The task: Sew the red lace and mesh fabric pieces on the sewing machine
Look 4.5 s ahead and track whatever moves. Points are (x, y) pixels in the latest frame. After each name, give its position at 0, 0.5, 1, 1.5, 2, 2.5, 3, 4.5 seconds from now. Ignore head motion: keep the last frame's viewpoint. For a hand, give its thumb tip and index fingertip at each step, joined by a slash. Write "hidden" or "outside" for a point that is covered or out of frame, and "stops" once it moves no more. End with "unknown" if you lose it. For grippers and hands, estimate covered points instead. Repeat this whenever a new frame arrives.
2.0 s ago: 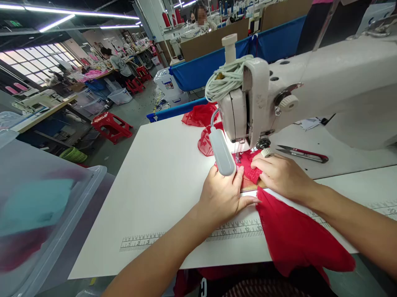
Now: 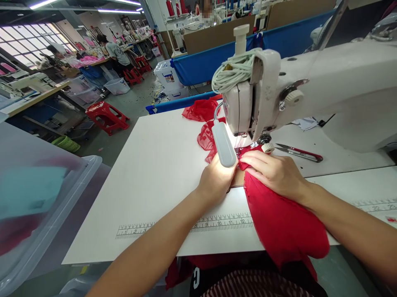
red mesh fabric panel: (282, 219) (277, 214) (281, 216) (281, 219) (280, 221) (281, 217) (280, 219) (255, 193)
red lace fabric piece: (243, 156) (242, 155) (245, 157) (244, 156) (244, 156) (244, 155) (242, 152) (215, 155)
right hand: (252, 165)/(242, 161) (250, 165)/(243, 161) (261, 161)/(253, 165) (262, 160)/(254, 165) (262, 157)/(253, 161) (261, 156)/(254, 159) (258, 163)/(247, 167) (263, 156)/(249, 161)

